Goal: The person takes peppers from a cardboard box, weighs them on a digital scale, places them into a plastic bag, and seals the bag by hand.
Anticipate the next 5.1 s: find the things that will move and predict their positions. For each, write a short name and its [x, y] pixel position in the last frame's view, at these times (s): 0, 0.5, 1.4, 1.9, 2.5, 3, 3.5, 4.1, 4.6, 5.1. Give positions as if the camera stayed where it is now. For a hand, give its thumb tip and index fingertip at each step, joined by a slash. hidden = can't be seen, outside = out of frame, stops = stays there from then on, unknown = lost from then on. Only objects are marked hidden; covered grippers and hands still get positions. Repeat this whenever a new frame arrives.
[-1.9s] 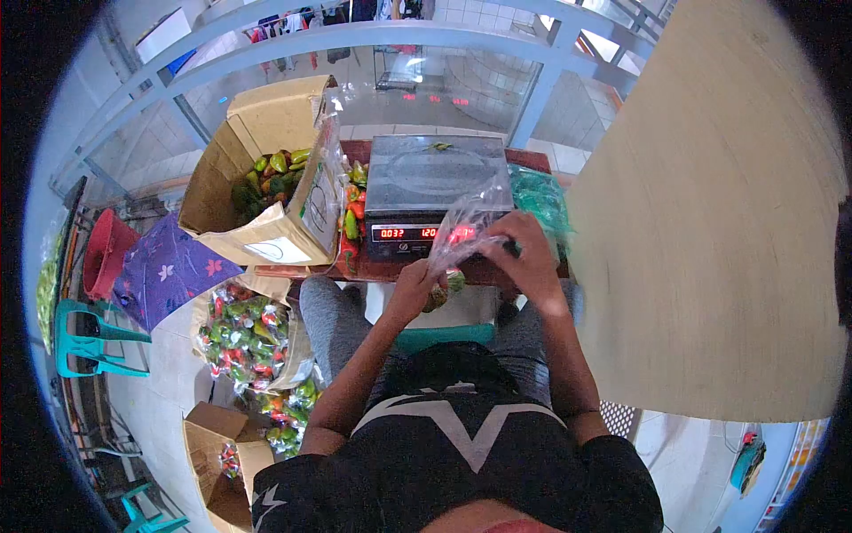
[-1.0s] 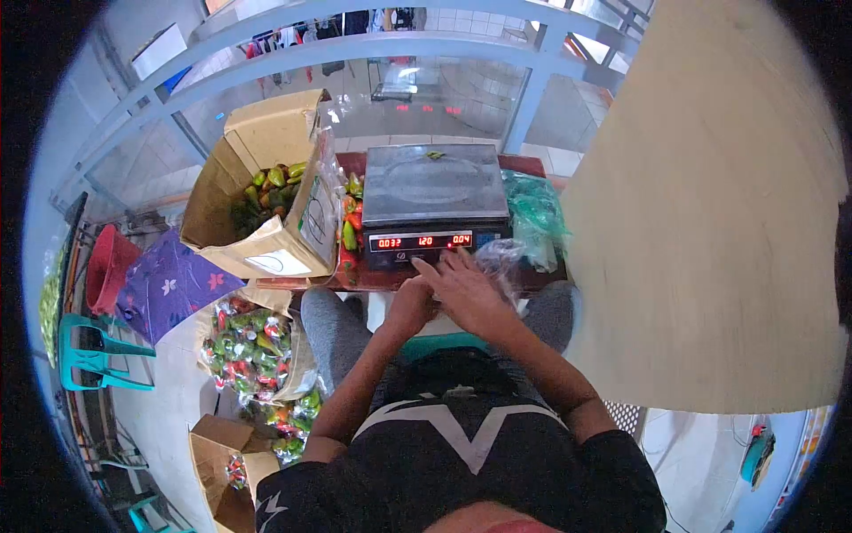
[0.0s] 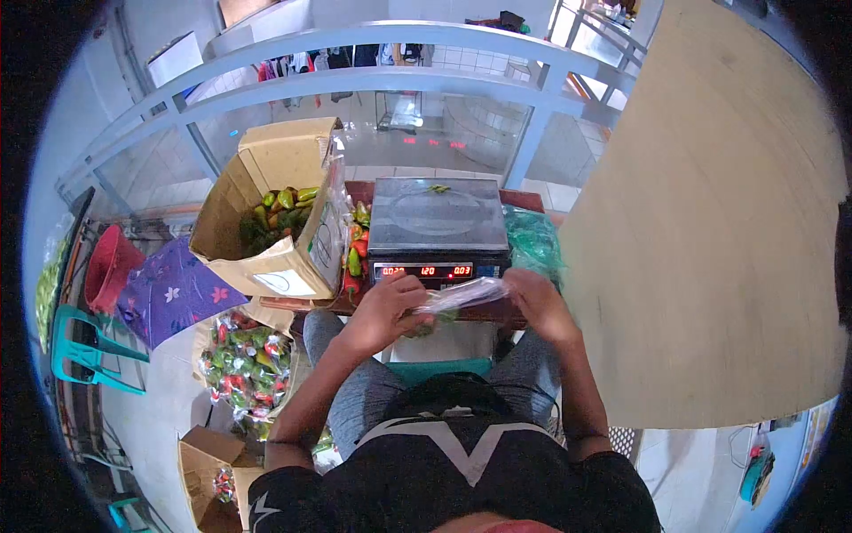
clear plastic bag of peppers: [437, 310] [454, 317] [444, 290] [443, 249] [480, 324] [485, 297] [465, 338] [471, 275] [463, 319] [487, 329]
left hand: [430, 319]/[423, 305] [457, 312]/[455, 303] [430, 310]/[429, 301] [447, 263]/[435, 266] [495, 334]/[490, 320] [472, 270]/[464, 267] [457, 318]/[452, 310] [452, 284]/[445, 287] [461, 308]/[453, 298] [481, 317]/[478, 306]
right hand: [508, 293]/[510, 283] [472, 301]/[464, 260] [531, 294]/[532, 293] [439, 321]/[440, 312] [502, 285]/[494, 282] [465, 300]/[449, 307] [474, 300]/[478, 298] [455, 307]/[442, 315] [472, 296]/[476, 296] [490, 297]/[486, 300]

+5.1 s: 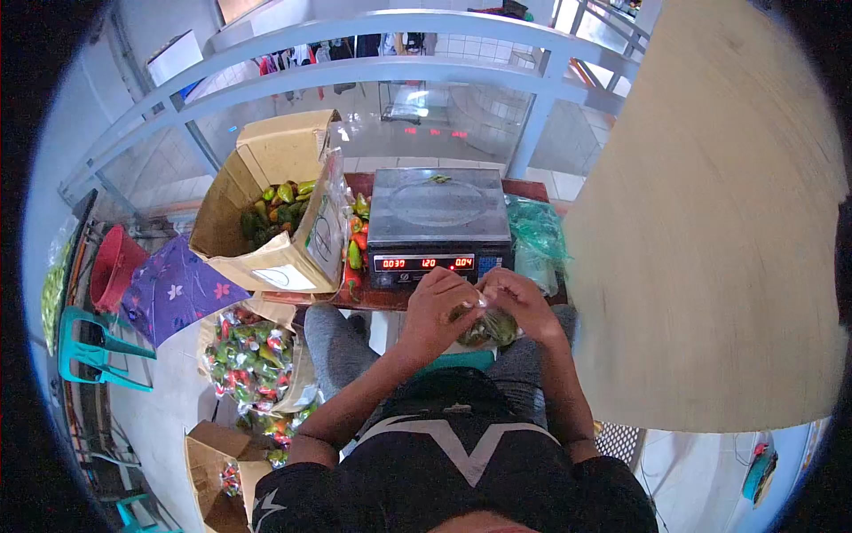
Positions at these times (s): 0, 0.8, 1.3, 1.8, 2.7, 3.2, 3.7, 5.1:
clear plastic bag of peppers: [485, 325] [485, 302] [489, 306] [472, 314] [484, 294] [474, 297] [478, 312] [320, 359]
left hand: [478, 313]/[475, 301] [472, 287]/[466, 277] [481, 306]/[483, 276] [472, 289]/[470, 279] [477, 279]/[473, 266] [471, 272]/[465, 260] [469, 298]/[468, 291] [292, 330]/[292, 331]
right hand: [488, 292]/[484, 295] [481, 284]/[485, 278] [486, 280]/[495, 271] [477, 294]/[480, 289] [486, 275]/[491, 272] [485, 275]/[486, 268] [480, 288]/[480, 281] [445, 308]/[439, 298]

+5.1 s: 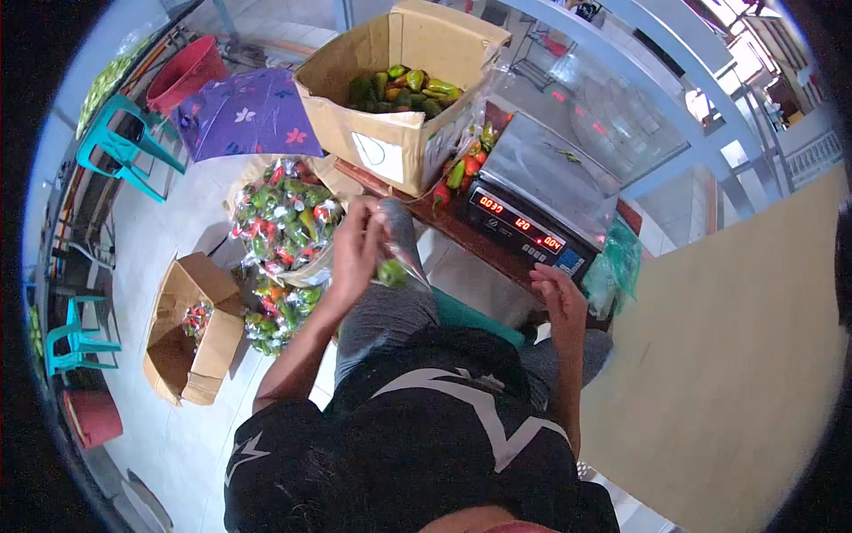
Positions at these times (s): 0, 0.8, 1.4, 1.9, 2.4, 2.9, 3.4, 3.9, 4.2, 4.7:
empty clear plastic bag: hidden hidden hidden hidden hidden [642, 269] [678, 271] [599, 271] [566, 291] [548, 286]
left hand: [381, 216]/[380, 217] [241, 309]/[236, 310] [358, 244]/[357, 237] [415, 237]/[414, 231] [417, 236]/[414, 232] [419, 237]/[416, 233] [420, 239]/[417, 235] [475, 257]/[476, 239] [566, 274]/[568, 249] [557, 266]/[555, 254]
right hand: [545, 282]/[542, 269] [543, 291]/[541, 280] [596, 308]/[597, 308] [594, 287]/[608, 289] [604, 291]/[606, 294] [648, 274]/[648, 281] [707, 258]/[699, 259] [658, 246]/[644, 243] [575, 248]/[567, 257] [580, 263]/[576, 268]

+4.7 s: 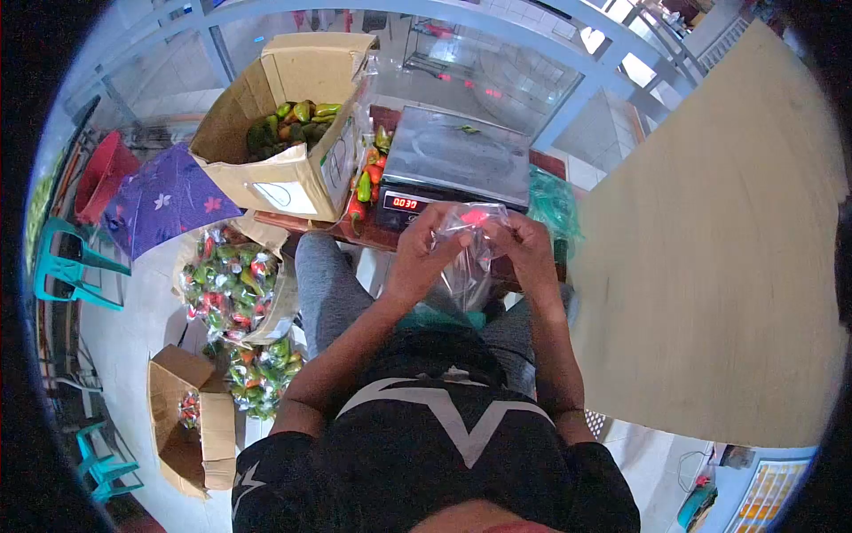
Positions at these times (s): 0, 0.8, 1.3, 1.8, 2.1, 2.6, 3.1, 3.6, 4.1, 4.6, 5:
empty clear plastic bag: [465, 260] [468, 246] [469, 247] [466, 240] [467, 245] [469, 237] [476, 236] [476, 242] [479, 235] [468, 271] [470, 238]
left hand: [465, 238]/[460, 227] [440, 215]/[458, 211] [457, 225]/[463, 208] [455, 215]/[464, 201] [471, 227]/[474, 201] [456, 201]/[466, 196] [446, 204]/[459, 195] [476, 207]/[485, 195] [463, 202]/[474, 195] [384, 193]/[389, 206] [481, 181]/[477, 189]
right hand: [487, 226]/[488, 232] [512, 207]/[511, 224] [504, 214]/[509, 228] [510, 204]/[510, 224] [495, 216]/[501, 215] [506, 207]/[507, 214] [517, 198]/[512, 209] [506, 201]/[509, 203] [533, 191]/[520, 201] [621, 204]/[610, 200] [473, 229]/[471, 215]

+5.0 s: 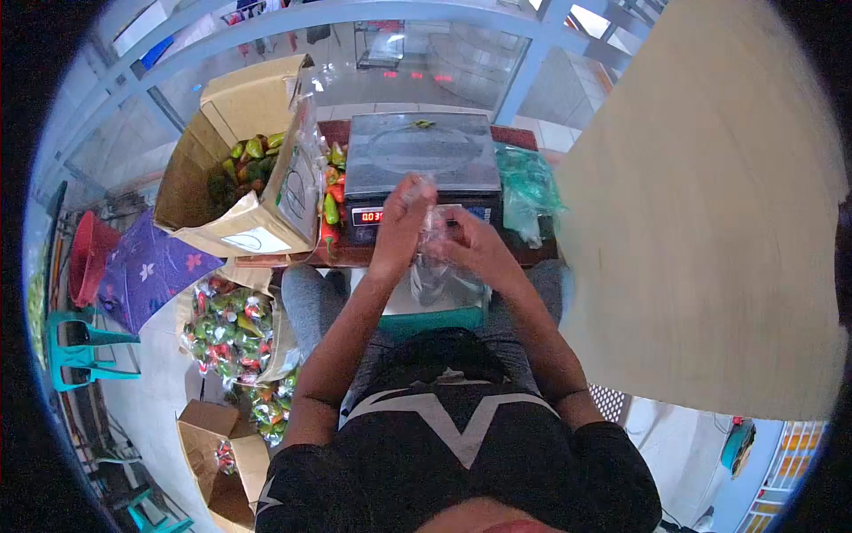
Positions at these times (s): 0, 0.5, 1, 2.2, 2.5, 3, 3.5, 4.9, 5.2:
empty clear plastic bag: [434, 251] [536, 163] [545, 188] hidden hidden hidden hidden hidden hidden
empty clear plastic bag: hidden hidden hidden [531, 177] [490, 244] [439, 236] [430, 283] [425, 276] [430, 270]
left hand: [431, 189]/[430, 197] [487, 233]/[493, 217] [452, 251]/[454, 244] [469, 249]/[470, 229] [470, 228]/[467, 218] [396, 220]/[412, 237] [429, 256]/[428, 253] [401, 250]/[413, 266] [397, 243]/[413, 255]
right hand: [436, 240]/[432, 223] [562, 173]/[560, 169] [536, 199]/[532, 192] [553, 176]/[551, 176] [485, 197]/[490, 202] [479, 215]/[480, 227] [438, 255]/[446, 257] [446, 232]/[447, 254] [458, 227]/[456, 252]

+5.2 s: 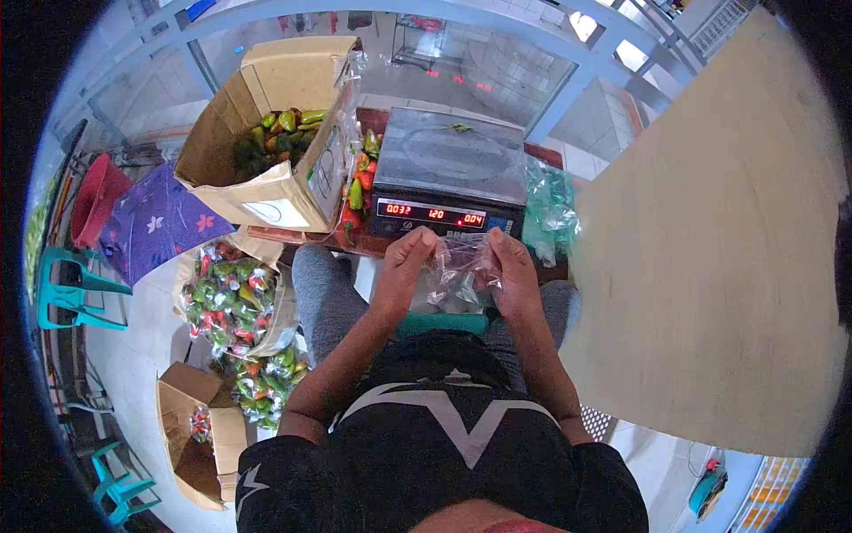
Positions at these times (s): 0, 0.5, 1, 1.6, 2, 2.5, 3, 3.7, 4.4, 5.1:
empty clear plastic bag: [459, 270] [464, 276] [461, 274] [474, 274] [462, 273] [459, 271] [467, 269] [460, 278] [439, 271] [439, 279]
left hand: [431, 239]/[443, 253] [456, 245]/[456, 252] [446, 231]/[450, 249] [458, 270]/[459, 274] [445, 222]/[454, 229] [431, 216]/[447, 222] [431, 239]/[445, 246] [431, 276]/[435, 273] [395, 252]/[401, 273] [402, 258]/[407, 276]
right hand: [493, 233]/[487, 257] [494, 242]/[487, 255] [487, 245]/[480, 255] [504, 232]/[498, 236] [479, 260]/[469, 262] [481, 263]/[465, 262] [509, 253]/[485, 252] [500, 243]/[480, 244] [526, 234]/[528, 224] [549, 235]/[551, 232]

